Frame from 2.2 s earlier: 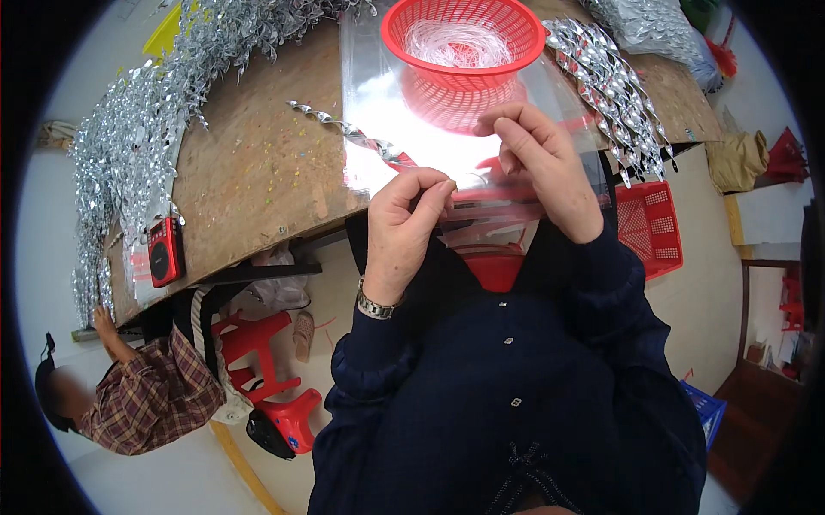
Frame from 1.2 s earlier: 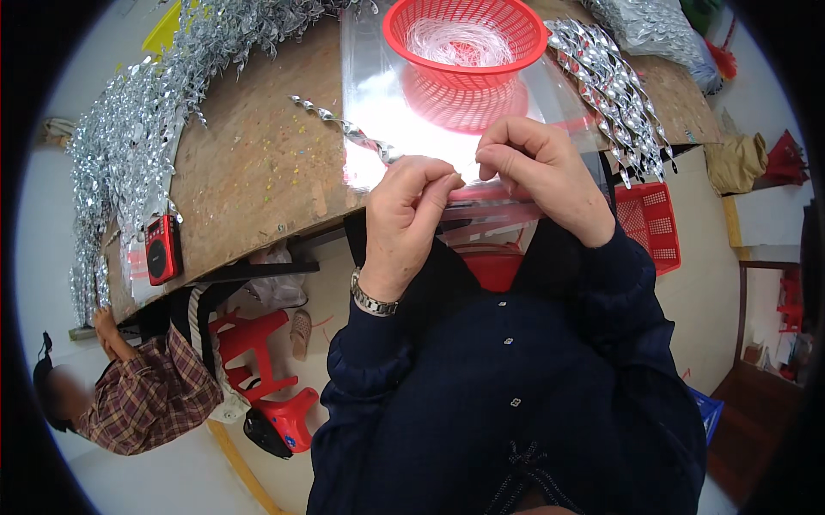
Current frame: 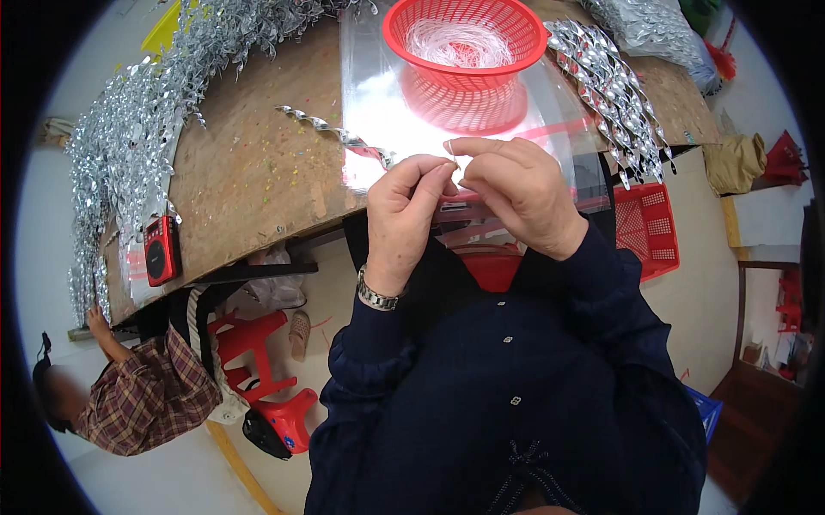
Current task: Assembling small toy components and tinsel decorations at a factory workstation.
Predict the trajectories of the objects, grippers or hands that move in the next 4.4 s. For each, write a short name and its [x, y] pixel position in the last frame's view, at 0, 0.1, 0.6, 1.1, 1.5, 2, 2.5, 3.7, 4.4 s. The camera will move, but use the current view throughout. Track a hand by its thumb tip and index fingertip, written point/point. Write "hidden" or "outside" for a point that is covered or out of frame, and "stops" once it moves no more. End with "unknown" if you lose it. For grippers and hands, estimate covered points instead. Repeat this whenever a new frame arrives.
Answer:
silver twisted spiral strip: [362, 145] [363, 145] [361, 144] [363, 148] [364, 147] [363, 147] [362, 149] [344, 162] [343, 164]
left hand: [445, 170]/[453, 166] [447, 172]/[454, 167] [442, 172]/[450, 172] [441, 178]/[455, 178] [445, 180]/[457, 183] [448, 182]/[457, 184] [443, 178]/[452, 179] stops
right hand: [475, 179]/[474, 172] [475, 185]/[475, 176] [466, 189]/[468, 181] [473, 165]/[469, 161] [467, 167]/[465, 162] [465, 166]/[459, 160] [479, 168]/[474, 159] [471, 174]/[470, 167] [470, 171]/[468, 165]

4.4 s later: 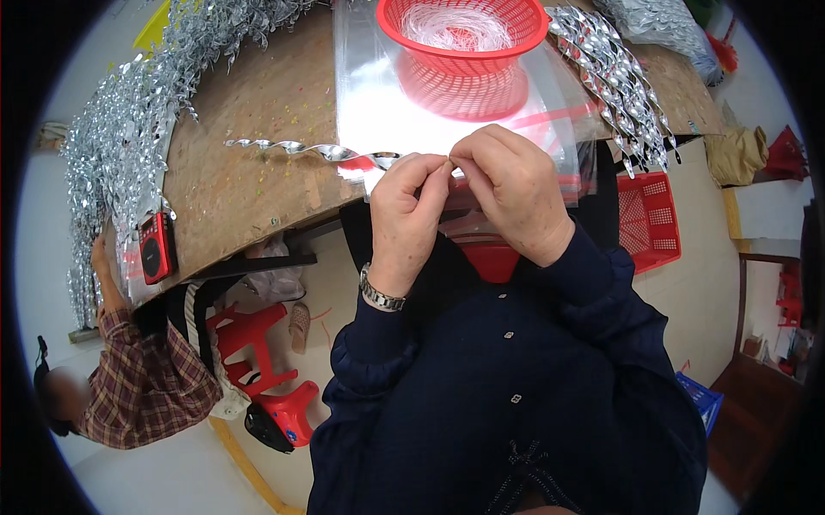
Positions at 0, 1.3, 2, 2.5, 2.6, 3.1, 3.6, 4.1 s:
silver twisted spiral strip: [336, 153] [348, 138] [354, 142] [352, 142] [349, 142] [342, 136] [343, 141] [350, 143]
thin clear string: [450, 160] [471, 148] [469, 157] [469, 157] [471, 165] [462, 157] [463, 170] [470, 167]
left hand: [443, 170]/[449, 165] [440, 164]/[445, 165] [438, 172]/[446, 171] [446, 169]/[454, 169] [437, 168]/[445, 168] [424, 165]/[430, 170] [430, 170]/[437, 172] [441, 175]/[444, 179]
right hand: [469, 158]/[467, 151] [503, 115]/[494, 118] [500, 107]/[487, 103] [491, 118]/[478, 107] [504, 109]/[492, 98] [495, 137]/[481, 128] [488, 149]/[489, 146] [501, 149]/[498, 144]

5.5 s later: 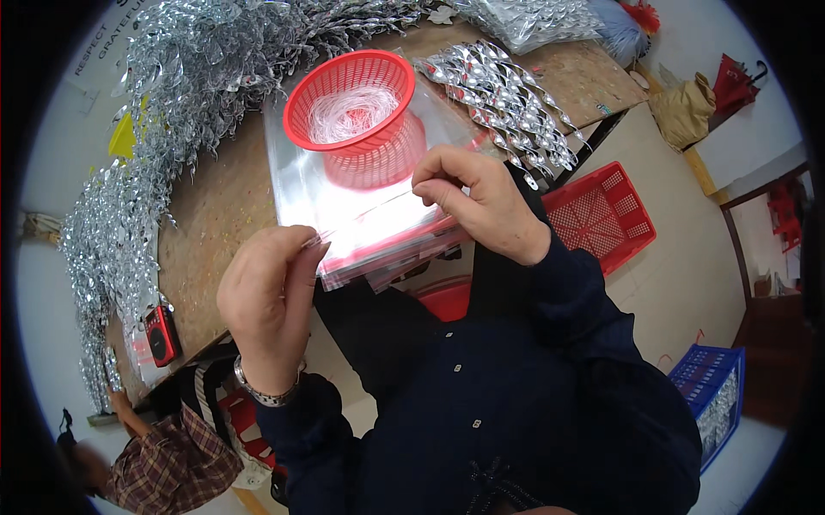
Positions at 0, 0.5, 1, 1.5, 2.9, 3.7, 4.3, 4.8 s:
silver twisted spiral strip: [318, 239] [359, 199] [473, 198] [549, 189] hidden hidden hidden hidden
left hand: [313, 250]/[304, 238] [319, 111]/[328, 97] [444, 114]/[454, 108] [459, 204]/[465, 204] [250, 210]/[253, 205] [163, 228]/[170, 239] [173, 222]/[177, 226] [218, 251]/[224, 248]
right hand: [425, 189]/[421, 188] [419, 246]/[400, 233] [486, 237]/[487, 237] [533, 144]/[538, 151] [480, 128]/[483, 125] [403, 245]/[402, 237] [405, 256]/[404, 246] [405, 264]/[404, 255]

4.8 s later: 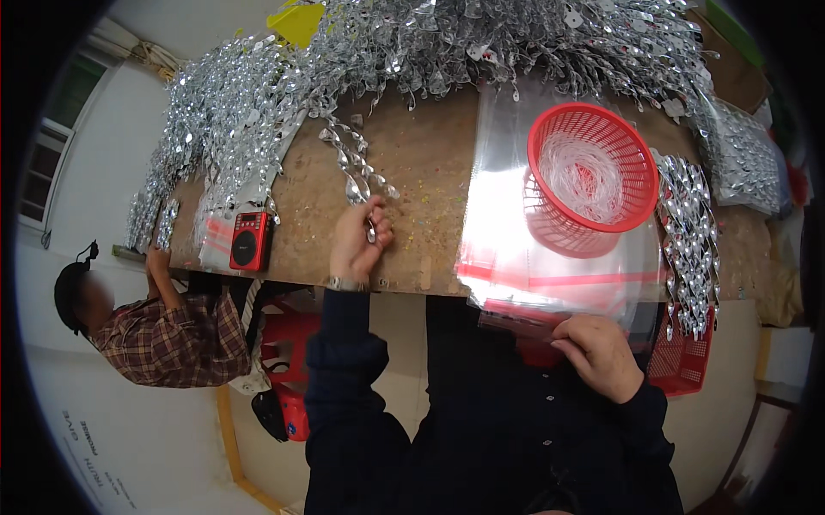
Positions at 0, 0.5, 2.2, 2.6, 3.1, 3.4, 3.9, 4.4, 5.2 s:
silver twisted spiral strip: [351, 180] [394, 202] [516, 295] [506, 301] [517, 293] [515, 297] [518, 298] [519, 301] [553, 295]
silver twisted spiral strip: [357, 162] [403, 209] stops
silver twisted spiral strip: [365, 178] [416, 228] stops
thin clear string: hidden hidden hidden hidden hidden hidden [595, 168] [600, 169] [595, 226]
left hand: [368, 201]/[376, 202] [403, 257]/[416, 265] [455, 247]/[493, 244] [481, 243]/[503, 244] [520, 259]/[534, 266] [521, 259]/[535, 267] [522, 254]/[535, 261] [524, 254]/[537, 260] [578, 246]/[582, 239]
right hand: [559, 345]/[563, 337] [555, 350]/[559, 343] [557, 327]/[560, 306] [609, 176]/[610, 171] [589, 159]/[590, 155] [589, 163]/[593, 156] [599, 149]/[606, 158] [603, 150]/[608, 160] [628, 198]/[613, 214]

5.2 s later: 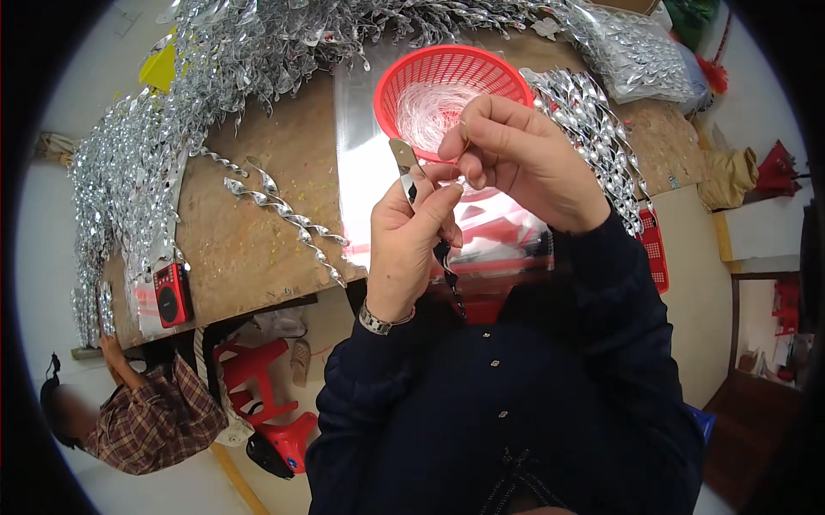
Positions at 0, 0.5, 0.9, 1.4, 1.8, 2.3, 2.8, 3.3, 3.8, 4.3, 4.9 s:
silver twisted spiral strip: [440, 245] [419, 258] [423, 264] [426, 271] [436, 260] [440, 260] [441, 262] [446, 267] [462, 251] [461, 279] hidden
thin clear string: [455, 157] [464, 173] [458, 217] [466, 198] [460, 200] [466, 201] [465, 202] [467, 202] [481, 210] [475, 249] [534, 280]
left hand: [448, 184]/[453, 177] [422, 200]/[428, 202] [441, 215]/[447, 219] [446, 222]/[451, 226] [408, 207]/[453, 199] [437, 217]/[457, 201] [442, 221]/[456, 203] [454, 229]/[463, 208] [462, 240]/[471, 226] [456, 248]/[463, 241] [519, 282]/[521, 272]
right hand: [477, 114]/[466, 136] [518, 143]/[508, 145] [479, 219]/[469, 191] [489, 206]/[489, 201] [484, 210]/[486, 208] [482, 208]/[485, 205] [483, 208]/[486, 205] [479, 210]/[481, 203] [483, 217]/[484, 210] [481, 258]/[485, 250] [532, 285]/[542, 274]

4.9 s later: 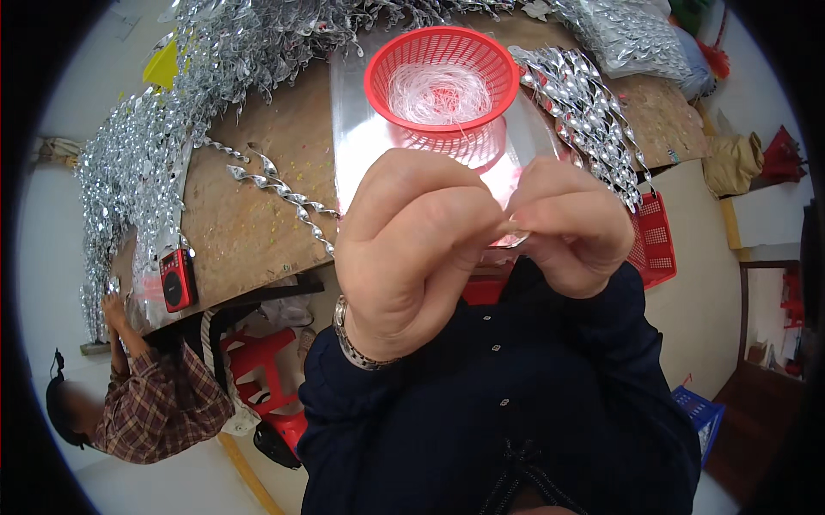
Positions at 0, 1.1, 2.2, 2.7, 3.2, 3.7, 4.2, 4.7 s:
silver twisted spiral strip: hidden [388, 170] [352, 170] [352, 176] [348, 176] [352, 179] [349, 180] [346, 185]
thin clear string: [508, 225] [466, 250] [438, 250] [410, 258] [398, 257] [397, 250] [431, 259] [411, 222]
left hand: [492, 228]/[489, 213] [429, 209]/[423, 203] [332, 183]/[340, 183] [333, 183]/[341, 183] [333, 186]/[340, 185] [337, 190]/[346, 190] [333, 196]/[340, 193] [345, 208]/[354, 204]
right hand: [511, 236]/[516, 220] [468, 225]/[458, 204] [569, 232]/[570, 220] [486, 288]/[469, 262] [454, 331]/[422, 312] [436, 324]/[404, 293] [483, 307]/[462, 309] [462, 221]/[449, 217]

